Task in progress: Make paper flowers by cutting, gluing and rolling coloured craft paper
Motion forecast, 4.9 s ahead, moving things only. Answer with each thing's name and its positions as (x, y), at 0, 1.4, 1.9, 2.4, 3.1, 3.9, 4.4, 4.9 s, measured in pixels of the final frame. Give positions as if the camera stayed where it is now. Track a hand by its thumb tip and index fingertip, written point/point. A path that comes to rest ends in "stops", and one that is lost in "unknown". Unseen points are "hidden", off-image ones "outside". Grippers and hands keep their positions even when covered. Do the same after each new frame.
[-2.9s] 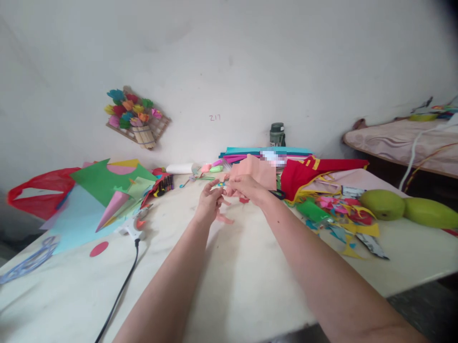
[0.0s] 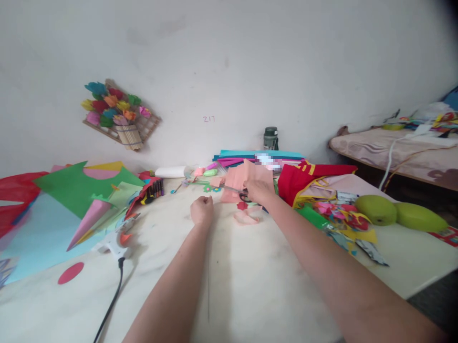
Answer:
bunch of peach-pink paper sheets: (248, 178) (242, 180) (245, 178) (246, 169) (245, 166) (201, 162) (212, 170) (202, 173)
black-handled scissors: (238, 192) (211, 208) stops
peach-pink paper scrap: (247, 218) (247, 218) (247, 218) (247, 218) (247, 218) (241, 192) hidden hidden
light green paper strip: (257, 199) (257, 199) hidden hidden hidden (217, 191) (224, 202) (215, 199)
left hand: (211, 197)/(212, 203) (223, 192)/(219, 189) (229, 195)/(225, 195) (250, 188)/(250, 190) (241, 171)/(239, 171) (204, 172)/(203, 169) (217, 176)/(218, 173) (203, 178)/(201, 177)
right hand: (245, 196)/(245, 190) (252, 184)/(252, 180) (248, 197)/(247, 194) (250, 182)/(250, 185) (253, 177)/(252, 172) (244, 191)/(240, 192) (218, 177)/(216, 177) (222, 178)/(222, 181)

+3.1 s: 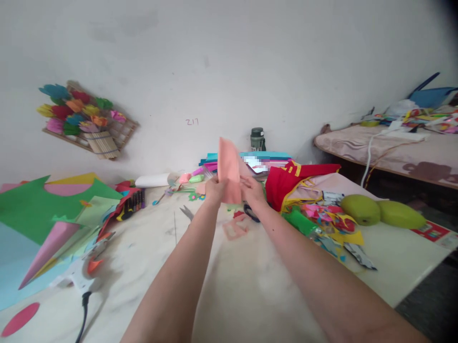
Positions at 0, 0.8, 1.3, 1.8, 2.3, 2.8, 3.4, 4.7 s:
bunch of peach-pink paper sheets: (230, 172) (181, 171) (194, 179) (184, 183) (177, 181) (161, 184) (160, 186) (172, 182)
peach-pink paper scrap: (235, 229) (227, 201) hidden hidden hidden hidden hidden hidden
light green paper strip: hidden (200, 202) (208, 213) (199, 210) (193, 210) (210, 198) (218, 203) (218, 203)
left hand: (225, 178)/(224, 178) (185, 181)/(185, 178) (199, 186)/(200, 182) (184, 188)/(183, 186) (178, 187)/(172, 183) (162, 192)/(154, 188) (164, 194)/(159, 191) (178, 190)/(176, 185)
right hand: (239, 183)/(238, 177) (229, 199)/(225, 201) (201, 185)/(200, 185) (206, 187)/(207, 189) (200, 202)/(206, 204) (231, 197)/(230, 198) (215, 186)/(217, 183) (181, 187)/(180, 189)

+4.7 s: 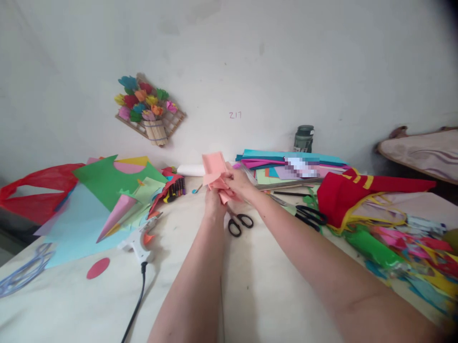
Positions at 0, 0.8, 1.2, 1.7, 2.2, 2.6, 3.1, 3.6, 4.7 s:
bunch of peach-pink paper sheets: (216, 173) (237, 170) (252, 167) (281, 161) (249, 185) (252, 181) (256, 186) (258, 187) (257, 182)
left hand: (222, 181)/(221, 177) (232, 181)/(231, 178) (240, 184)/(239, 179) (267, 187)/(256, 169) (242, 176)/(253, 185) (256, 193)/(253, 200) (261, 190)/(249, 197) (261, 193)/(248, 197) (260, 182)/(251, 193)
right hand: (225, 180)/(224, 182) (246, 160)/(235, 164) (249, 160)/(246, 164) (267, 155)/(271, 166) (247, 158)/(245, 175) (255, 156)/(254, 167) (278, 153)/(275, 168) (283, 154)/(277, 169) (279, 145)/(277, 165)

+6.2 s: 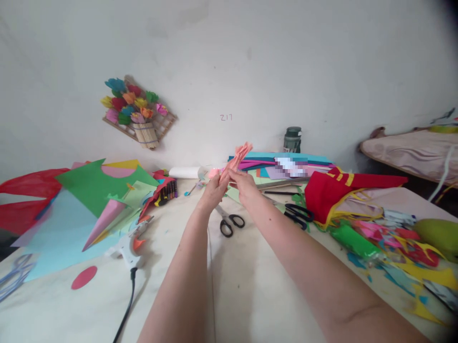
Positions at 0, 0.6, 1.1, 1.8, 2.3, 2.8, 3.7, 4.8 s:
bunch of peach-pink paper sheets: (235, 162) (227, 162) (210, 157) (212, 161) (234, 167) (248, 152) stops
left hand: (229, 175)/(229, 184) (220, 179)/(220, 184) (211, 176)/(217, 175) (213, 177)/(221, 177) (193, 178)/(198, 181) (181, 186)/(189, 186) (181, 203)/(189, 203) (164, 198)/(165, 197)
right hand: (228, 170)/(228, 173) (219, 176)/(216, 181) unknown

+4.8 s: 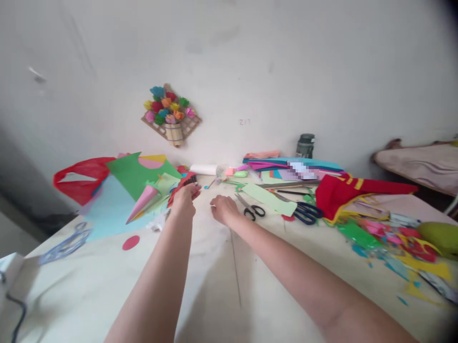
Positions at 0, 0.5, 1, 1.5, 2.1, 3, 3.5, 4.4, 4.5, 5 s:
left hand: (195, 185)/(195, 185) (232, 190)/(229, 188) (243, 188)/(239, 187) unknown
right hand: (213, 206)/(211, 205) (259, 195)/(256, 193) (258, 195)/(257, 194) (260, 193)/(258, 194) (284, 183)/(283, 180) (313, 176)/(314, 173) (299, 176)/(307, 169) (300, 175)/(306, 165) (301, 174)/(307, 164) (299, 170)/(308, 158)

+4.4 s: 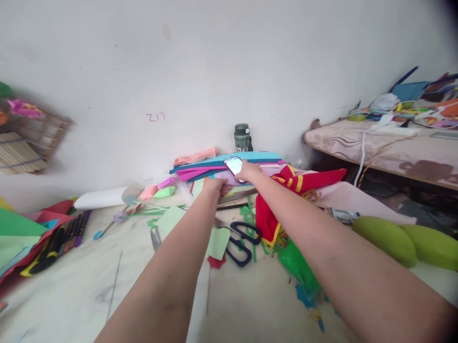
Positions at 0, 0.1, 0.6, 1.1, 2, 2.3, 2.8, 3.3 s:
lavender paper sheet: (228, 178) (228, 178) (232, 182) (230, 183) (231, 183) (231, 183) (228, 183) (214, 185)
left hand: (229, 180)/(226, 179) (229, 180)/(225, 178) (222, 175)/(222, 174) (219, 175)/(219, 173) (224, 182)/(223, 182) (224, 183)/(223, 182) (220, 181)/(217, 180) (195, 182)/(193, 181)

